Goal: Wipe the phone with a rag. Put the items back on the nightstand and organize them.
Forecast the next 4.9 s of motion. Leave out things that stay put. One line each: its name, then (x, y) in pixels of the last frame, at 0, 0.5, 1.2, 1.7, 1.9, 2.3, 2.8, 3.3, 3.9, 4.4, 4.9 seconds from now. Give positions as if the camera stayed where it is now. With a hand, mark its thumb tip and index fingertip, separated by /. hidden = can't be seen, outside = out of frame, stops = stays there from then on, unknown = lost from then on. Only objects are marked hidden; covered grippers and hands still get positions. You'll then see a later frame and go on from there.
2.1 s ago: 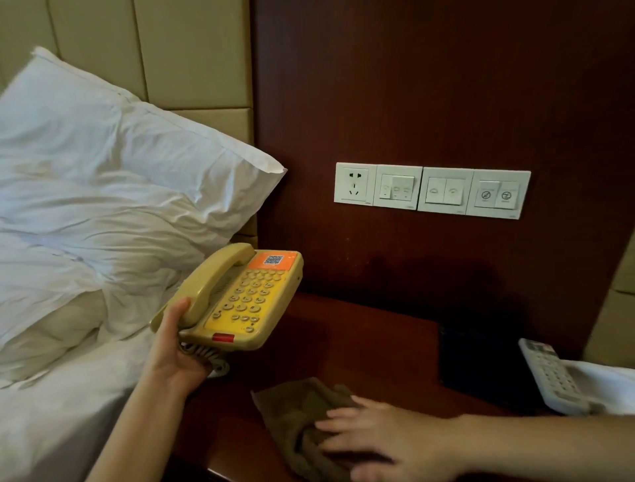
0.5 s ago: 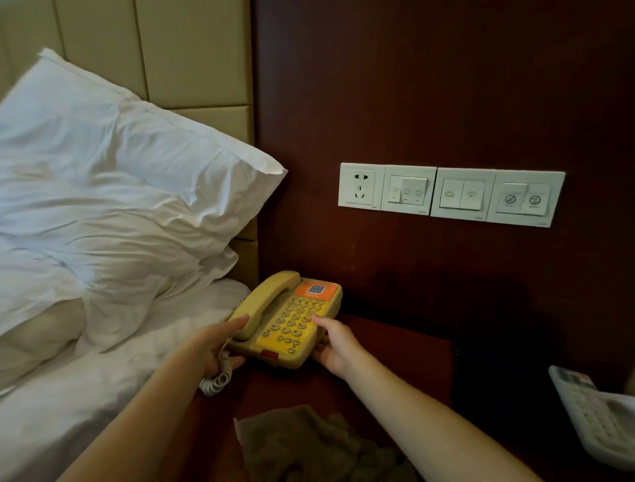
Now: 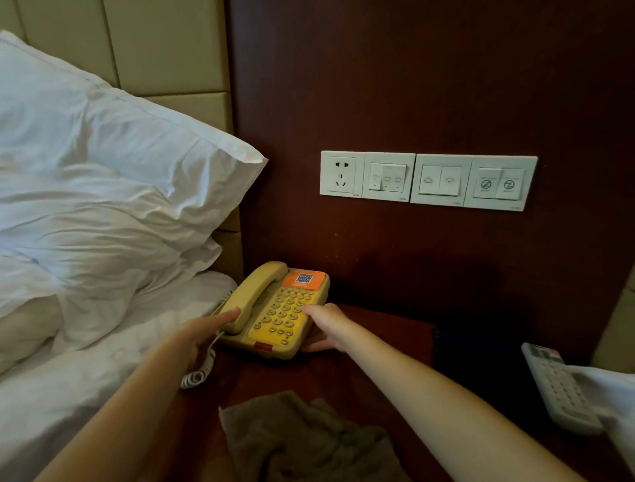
white remote control: (560, 389) (560, 389) (560, 389) (560, 389) (560, 389) (547, 388) (486, 371) (475, 374) (476, 374) (471, 372) (469, 372)
dark blue notepad holder: (483, 373) (483, 373) (483, 373) (483, 373) (483, 373) (483, 373) (483, 373) (483, 373) (494, 376) stops
left hand: (242, 309)/(215, 326) (240, 305)/(216, 321) (241, 303)/(219, 319) (299, 286)/(297, 293) (400, 333)/(393, 346) (432, 355)/(427, 374) (437, 355)/(441, 377) (435, 363)/(441, 377) (481, 367)/(425, 352) (482, 372)/(421, 358) (474, 370)/(419, 359)
right hand: (301, 307)/(306, 310) (305, 315)/(308, 316) (307, 312)/(312, 322) (438, 308)/(445, 323) (518, 347)/(522, 344) (515, 359)/(530, 336) (457, 352)/(475, 328) (483, 330)/(493, 325) (514, 362)/(512, 356) (510, 368)/(506, 358) (522, 364)/(517, 374)

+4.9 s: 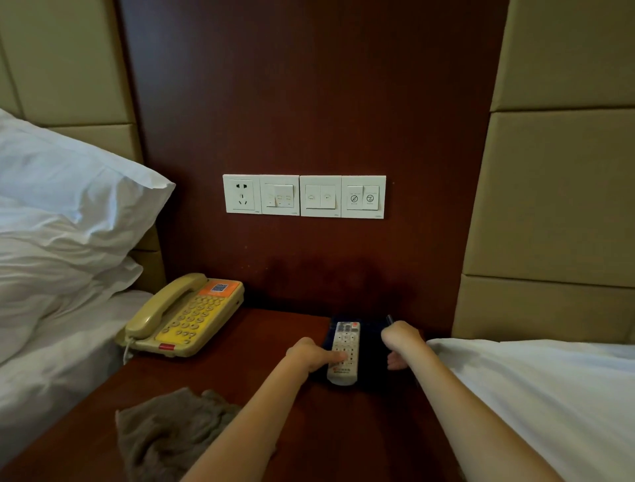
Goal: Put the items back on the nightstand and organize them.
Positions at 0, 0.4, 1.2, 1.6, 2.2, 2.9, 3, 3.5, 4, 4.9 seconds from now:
brown rag: (179, 433) (179, 433) (179, 433) (179, 433) (179, 433) (179, 433) (179, 433) (166, 423) (158, 268) (209, 327)
white remote control: (344, 353) (344, 351) (250, 313) (198, 308) (205, 302) (196, 297) (190, 300) (172, 293) (194, 255) (196, 279)
dark blue notepad holder: (363, 353) (365, 353) (273, 318) (222, 310) (258, 330) (238, 336) (237, 337) (242, 326) stops
thin dark pen: (393, 331) (409, 363) (301, 334) (251, 328) (285, 334) (256, 313) (253, 317) (246, 323) hidden hidden
left hand: (345, 350)/(312, 348) (345, 349)/(310, 344) (264, 321)/(232, 318) (203, 317)/(178, 317) (203, 309)/(197, 333) (192, 295)/(186, 313) (186, 299)/(182, 316) (166, 292)/(174, 313) (177, 278)/(201, 292) (208, 294)/(189, 271)
right hand: (389, 342)/(389, 350) (394, 345)/(392, 356) (290, 319)/(289, 316) (242, 311)/(244, 306) (275, 325)/(281, 322) (270, 331)/(265, 322) (266, 326)/(258, 319) (170, 430)/(198, 400) (168, 283)/(166, 278) (224, 249)/(217, 252)

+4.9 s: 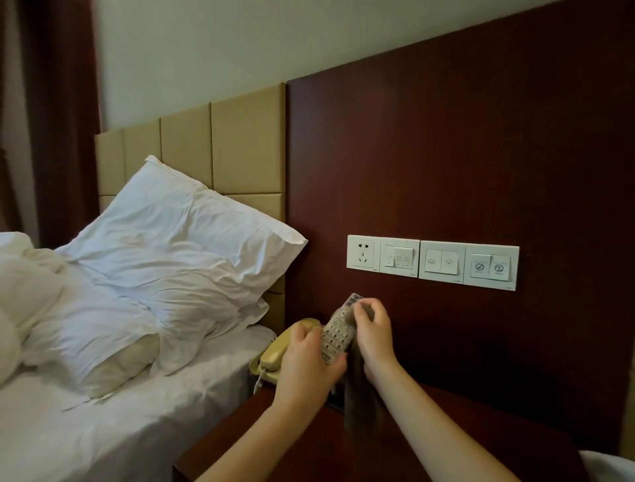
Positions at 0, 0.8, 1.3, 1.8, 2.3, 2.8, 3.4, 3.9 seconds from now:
brown rag: (361, 378) (411, 440) stops
white remote control: (338, 330) (346, 383) (344, 382) (356, 375) (361, 373) (350, 369) (345, 371) (342, 378)
thin dark pen: hidden (393, 391) (384, 378) (390, 358) (370, 356) hidden hidden hidden
left hand: (346, 345)/(329, 321) (347, 391)/(330, 387) (346, 393)/(330, 388) (356, 383)/(340, 387) (363, 386)/(348, 372) (346, 381)/(338, 366) (378, 400)/(370, 386) (382, 397)/(381, 385)
right hand: (355, 305)/(351, 307) (402, 387)/(405, 374) (383, 377)/(385, 365) (406, 365)/(411, 371) (383, 357)/(389, 360) (349, 391)/(351, 379) (394, 390)/(388, 387) (396, 425)/(406, 427)

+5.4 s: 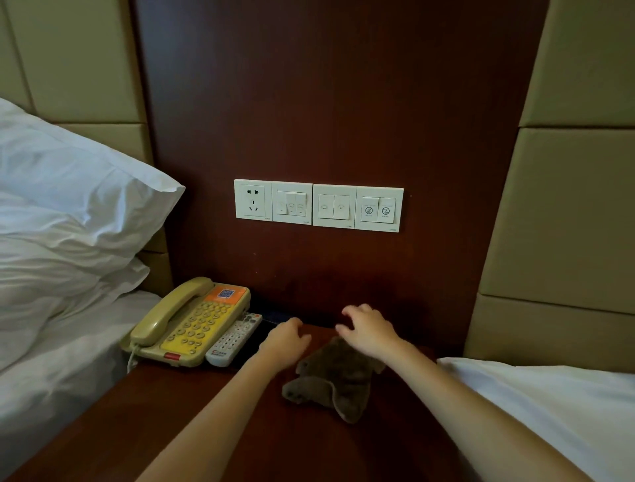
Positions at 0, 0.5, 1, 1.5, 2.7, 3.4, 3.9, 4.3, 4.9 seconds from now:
brown rag: (337, 376) (334, 352) (320, 344) (369, 357) (411, 355) (410, 360) (398, 435) outside outside
left hand: (310, 332)/(302, 322) (281, 345)/(277, 324) (270, 359)/(283, 330) (297, 348)/(301, 330) (401, 339)/(391, 326) (374, 360)/(374, 340) (356, 424)/(357, 392) outside/(342, 454) (354, 480)/(350, 435)
right hand: (334, 321)/(341, 308) (311, 352)/(322, 324) (294, 348)/(301, 324) (347, 355)/(352, 331) (376, 351)/(375, 328) (382, 343)/(385, 330) (373, 407)/(376, 381) (360, 476)/(372, 437) (370, 456)/(380, 422)

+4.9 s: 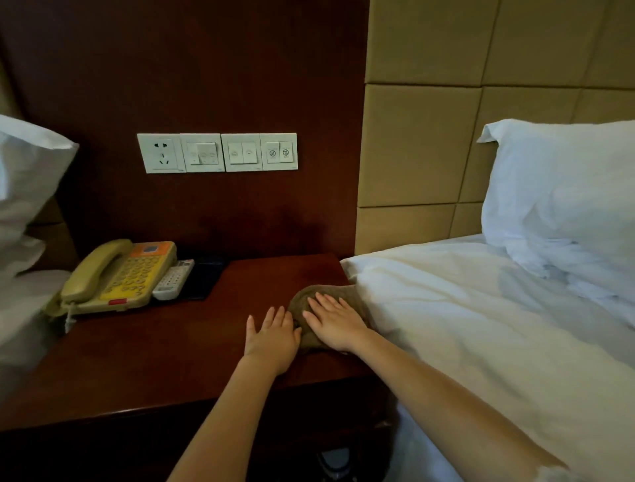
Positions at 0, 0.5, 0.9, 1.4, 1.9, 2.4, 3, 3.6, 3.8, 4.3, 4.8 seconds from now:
brown rag: (327, 316) (337, 333) (340, 320) (364, 359) (327, 359) (157, 356) (325, 336) (106, 357) (69, 366) (175, 336) (63, 364)
left hand: (298, 324)/(290, 308) (350, 328)/(339, 310) (370, 322)/(340, 296) (398, 362)/(371, 321) (327, 356)/(317, 328) (162, 358)/(147, 339) (346, 337)/(324, 312) (116, 353)/(96, 341) (55, 371)/(29, 363) (212, 336)/(199, 316) (55, 367)/(40, 372)
right hand: (306, 311)/(308, 297) (344, 328)/(332, 307) (350, 281)/(339, 283) (349, 284)/(338, 282) (329, 299)/(319, 298) (333, 301)/(323, 301) (333, 302)/(323, 304) (240, 337)/(232, 329) (208, 349)/(203, 334) (216, 332)/(205, 310) (212, 327)/(204, 322)

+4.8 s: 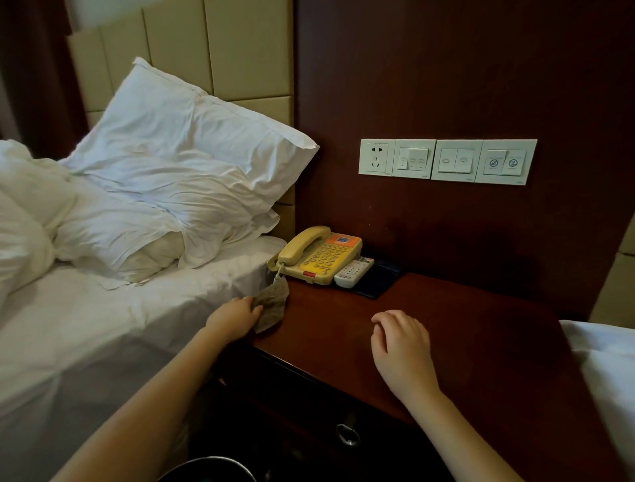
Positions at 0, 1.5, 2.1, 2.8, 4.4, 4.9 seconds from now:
brown rag: (266, 306) (316, 398) (224, 342) (274, 371) (446, 462) (431, 451)
left hand: (261, 305)/(253, 305) (334, 370)/(306, 401) (225, 327)/(214, 353) (279, 326)/(292, 349) (459, 414)/(469, 457) (491, 422)/(467, 458)
right hand: (376, 328)/(369, 320) (372, 331)/(367, 330) (369, 329)/(364, 329) (374, 331)/(369, 332) (486, 376)/(469, 377) (566, 359)/(545, 361)

